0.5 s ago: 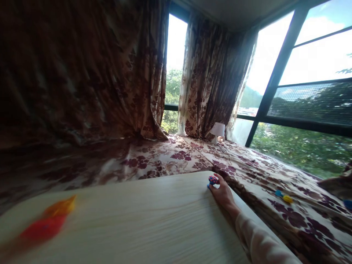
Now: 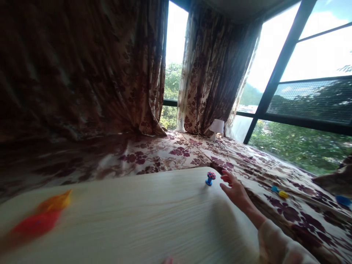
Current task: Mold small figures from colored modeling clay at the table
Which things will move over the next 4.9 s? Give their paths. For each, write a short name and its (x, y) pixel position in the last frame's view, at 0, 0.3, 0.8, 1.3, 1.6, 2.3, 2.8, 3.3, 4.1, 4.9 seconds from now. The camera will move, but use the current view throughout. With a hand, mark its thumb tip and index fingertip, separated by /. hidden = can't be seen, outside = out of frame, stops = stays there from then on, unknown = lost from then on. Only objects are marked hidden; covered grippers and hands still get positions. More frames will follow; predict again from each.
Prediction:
right hand: (221, 183)/(221, 171) (214, 219)/(208, 213) outside outside outside outside/(147, 239) outside (133, 259)/(140, 232) unknown

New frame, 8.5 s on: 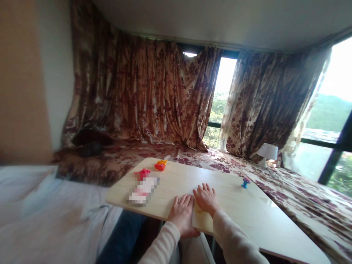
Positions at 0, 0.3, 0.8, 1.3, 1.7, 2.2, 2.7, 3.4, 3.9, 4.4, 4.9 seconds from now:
red-pink modeling clay piece: (208, 216) (208, 216) (210, 215) (213, 215) (214, 210) (210, 208) (208, 206) hidden hidden hidden hidden
right hand: (195, 193)/(197, 187) (204, 224)/(207, 207) (198, 191)/(198, 188) (216, 218)/(209, 206) (213, 186)/(210, 182) (204, 203)/(205, 193) (203, 190)/(205, 185) (204, 199)/(202, 194) (201, 211)/(200, 201) (200, 190)/(203, 184) (198, 207)/(200, 198)

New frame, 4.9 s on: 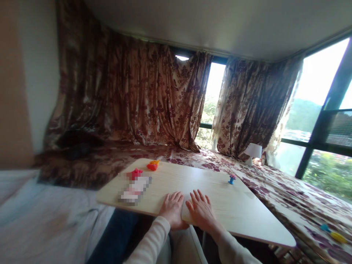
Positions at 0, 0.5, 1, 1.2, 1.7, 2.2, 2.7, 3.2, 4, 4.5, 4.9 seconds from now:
right hand: (188, 202)/(190, 194) (189, 201)/(191, 193) (189, 190)/(190, 183) (189, 193)/(190, 186) (187, 195)/(190, 189) (187, 192)/(189, 186) (187, 192)/(190, 185) (187, 192)/(190, 186) (187, 192)/(189, 187) (187, 192)/(189, 188) (187, 195)/(189, 191)

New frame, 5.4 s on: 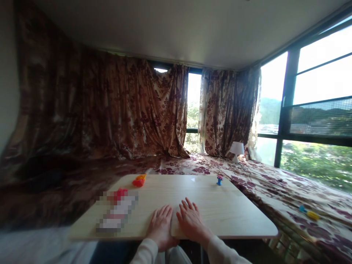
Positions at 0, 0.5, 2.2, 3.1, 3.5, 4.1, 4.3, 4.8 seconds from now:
right hand: (179, 213)/(178, 205) (177, 199)/(179, 191) (176, 207)/(177, 199) (178, 214)/(178, 206) (177, 212)/(178, 202) (179, 225)/(178, 213) (177, 213)/(178, 204) (178, 221)/(178, 210)

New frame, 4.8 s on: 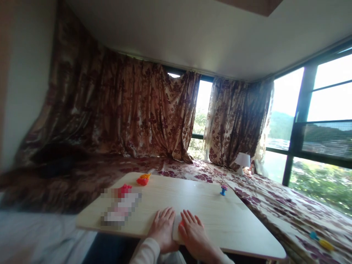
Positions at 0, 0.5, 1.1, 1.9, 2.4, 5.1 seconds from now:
red-pink modeling clay piece: (182, 224) (181, 212) (190, 225) (181, 220) (188, 233) hidden
left hand: (177, 246)/(176, 212) (178, 247)/(177, 211) (184, 242)/(175, 206) (181, 200)/(180, 197) (187, 218)/(182, 207) unknown
right hand: (181, 226)/(181, 215) (181, 205)/(179, 201) (192, 207)/(189, 202) (192, 223)/(187, 222) (210, 222)/(204, 213) (223, 186)/(226, 183)

